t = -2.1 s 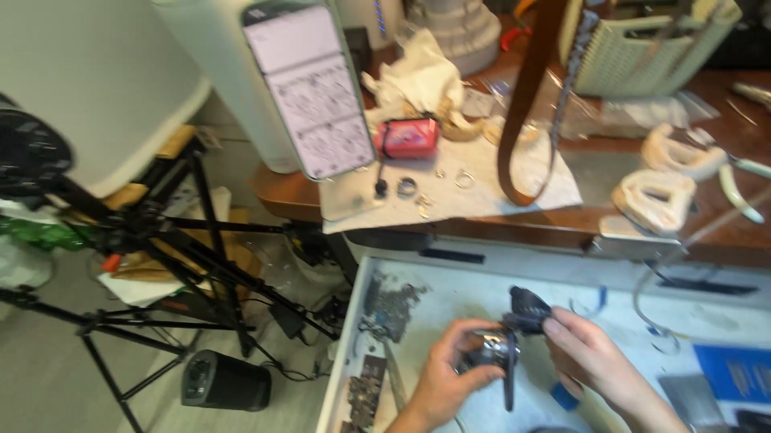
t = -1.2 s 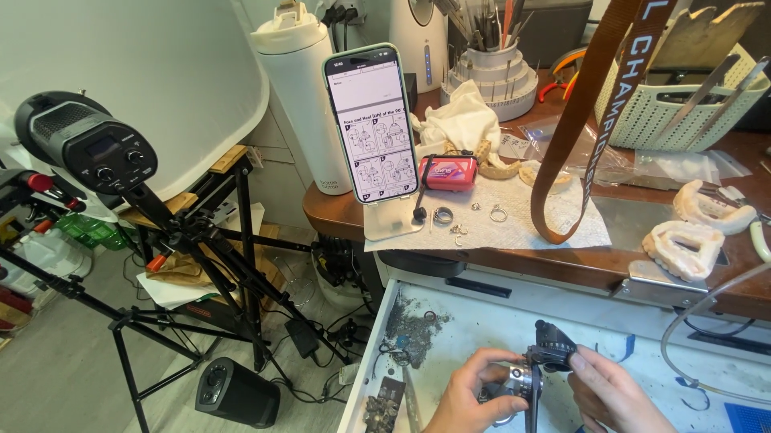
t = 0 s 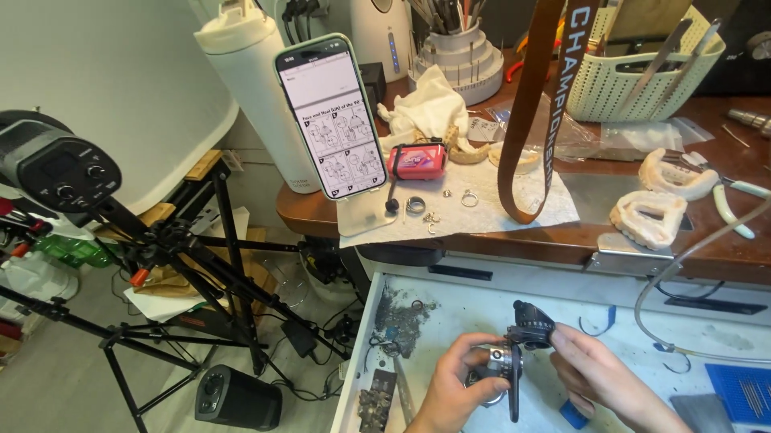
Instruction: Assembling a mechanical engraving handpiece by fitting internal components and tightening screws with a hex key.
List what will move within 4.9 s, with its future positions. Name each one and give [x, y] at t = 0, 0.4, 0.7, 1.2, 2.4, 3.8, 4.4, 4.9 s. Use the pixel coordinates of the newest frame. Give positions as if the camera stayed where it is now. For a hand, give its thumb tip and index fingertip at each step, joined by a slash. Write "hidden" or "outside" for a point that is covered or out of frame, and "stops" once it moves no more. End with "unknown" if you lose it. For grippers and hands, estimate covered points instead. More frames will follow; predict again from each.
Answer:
right hand: [547, 336]/[522, 345] [546, 336]/[525, 348] [547, 336]/[521, 344] [548, 338]/[525, 353] [550, 329]/[525, 344] [548, 319]/[535, 335] [558, 333]/[530, 332] [554, 320]/[565, 355]

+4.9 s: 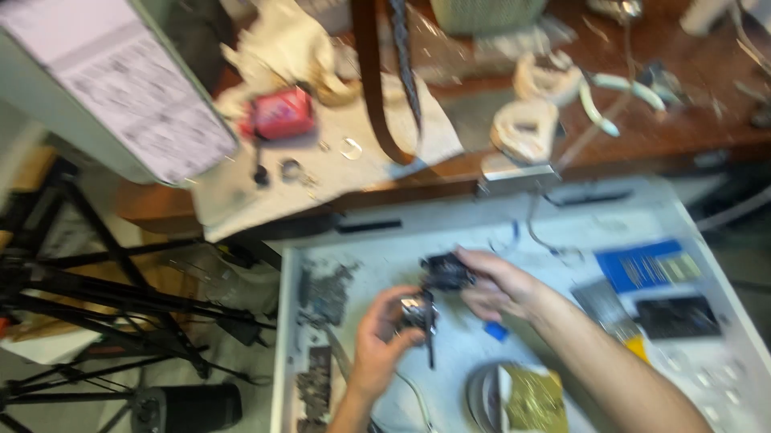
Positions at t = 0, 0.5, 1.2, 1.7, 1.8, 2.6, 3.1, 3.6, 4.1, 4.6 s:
left hand: [426, 331]/[416, 293] [417, 330]/[412, 292] [417, 333]/[408, 295] [423, 332]/[414, 293] [422, 333]/[414, 292] [422, 333]/[413, 292] [422, 354]/[415, 293] [429, 357]/[417, 292] stops
right hand: [459, 256]/[474, 285] [445, 250]/[443, 279] [434, 261]/[447, 281] [460, 263]/[425, 280] [463, 262]/[424, 277] [441, 259]/[462, 281] [454, 263]/[450, 288] [461, 266]/[468, 290] [462, 266]/[456, 289] [461, 267]/[465, 286]

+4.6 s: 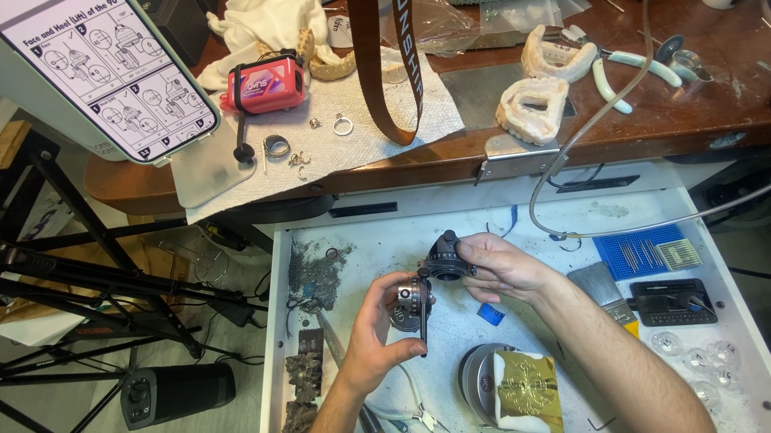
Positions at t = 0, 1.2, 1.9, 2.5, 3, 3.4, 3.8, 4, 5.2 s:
black and silver GRS sharpening fixture: [428, 280] [426, 278] [425, 281] [424, 277] [424, 278] [424, 281] [427, 276] [431, 265] [468, 288]
left hand: [427, 346]/[413, 276] [423, 329]/[411, 272] [424, 328]/[411, 274] [424, 328]/[404, 272] [415, 319]/[400, 273] [417, 318]/[402, 276] [419, 315]/[398, 267] [421, 309]/[398, 256] [453, 353]/[439, 290]
right hand: [459, 250]/[462, 270] [466, 256]/[428, 260] [465, 258]/[427, 260] [462, 256]/[452, 278] [456, 272]/[442, 269] [446, 289]/[432, 260] [445, 299]/[434, 251] [455, 284]/[446, 245] [492, 261]/[515, 295]

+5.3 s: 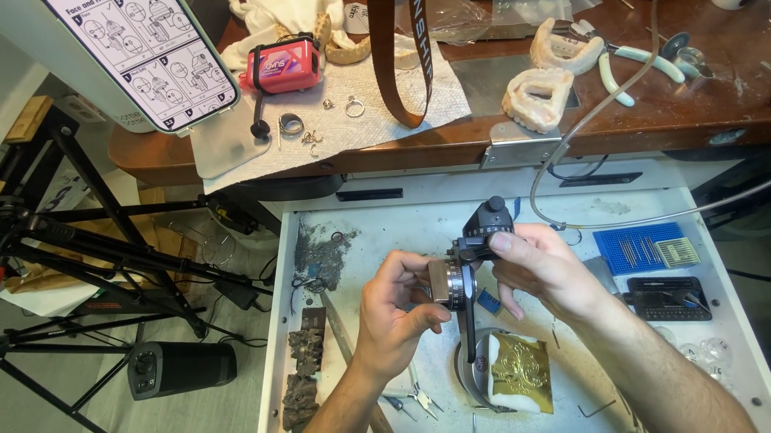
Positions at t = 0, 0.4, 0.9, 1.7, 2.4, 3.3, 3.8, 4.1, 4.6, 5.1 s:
black and silver GRS sharpening fixture: [466, 263] [470, 266] [463, 272] [454, 270] [456, 272] [415, 238] [427, 243] [445, 241] [464, 254] [432, 247]
left hand: [446, 315]/[439, 274] [445, 310]/[438, 287] [431, 298]/[423, 299] [435, 293]/[423, 296] [442, 316]/[425, 299] [391, 264]/[389, 238] [396, 260]/[400, 236] [420, 271]/[414, 234] [456, 291]/[443, 255] [411, 281]/[402, 255]
right hand: [491, 241]/[502, 272] [495, 250]/[503, 270] [487, 263]/[494, 274] [478, 252]/[505, 277] [483, 256]/[504, 278] [445, 213]/[433, 250] [468, 207]/[455, 281] [470, 202]/[470, 274] [451, 200]/[437, 261] [451, 199]/[469, 262]

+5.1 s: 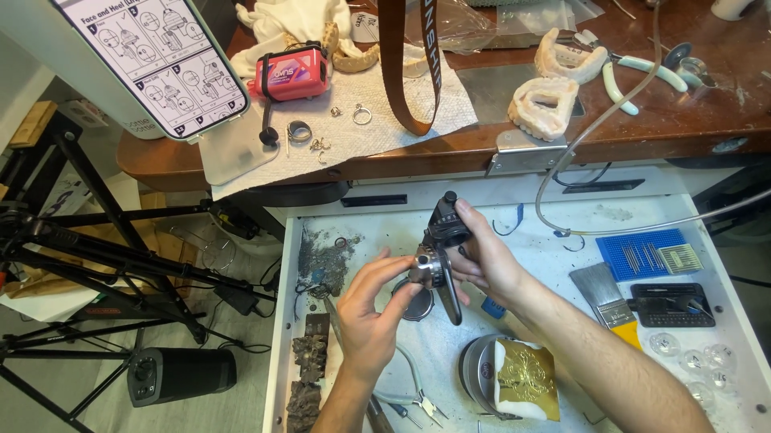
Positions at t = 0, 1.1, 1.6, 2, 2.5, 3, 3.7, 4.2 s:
left hand: [417, 287]/[409, 260] [411, 303]/[408, 255] [454, 334]/[418, 250] [452, 326]/[415, 252] [456, 331]/[413, 254] [455, 335]/[413, 254] [455, 336]/[414, 255] [432, 326]/[409, 249]
right hand: [458, 204]/[476, 267] [455, 220]/[431, 262] [459, 221]/[440, 263] [465, 223]/[476, 277] [473, 222]/[486, 277] [464, 233]/[428, 251] [466, 233]/[489, 281] [464, 227]/[454, 260]

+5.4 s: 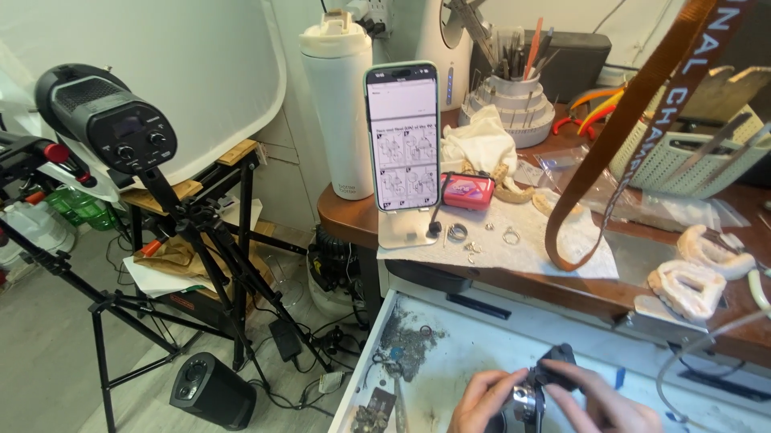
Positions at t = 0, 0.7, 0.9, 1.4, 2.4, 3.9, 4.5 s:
black and silver GRS sharpening fixture: [538, 388] [536, 386] [536, 387] [535, 385] [538, 383] outside outside
left hand: [523, 409]/[529, 368] [518, 404]/[530, 368] [522, 405]/[530, 367] [536, 397]/[533, 367] outside/[520, 358] [524, 425]/outside [500, 431]/outside
right hand: [551, 384]/[552, 359] [541, 381]/[533, 370] [540, 377]/[529, 372] [535, 375]/[531, 376] [562, 322]/[540, 308] outside outside

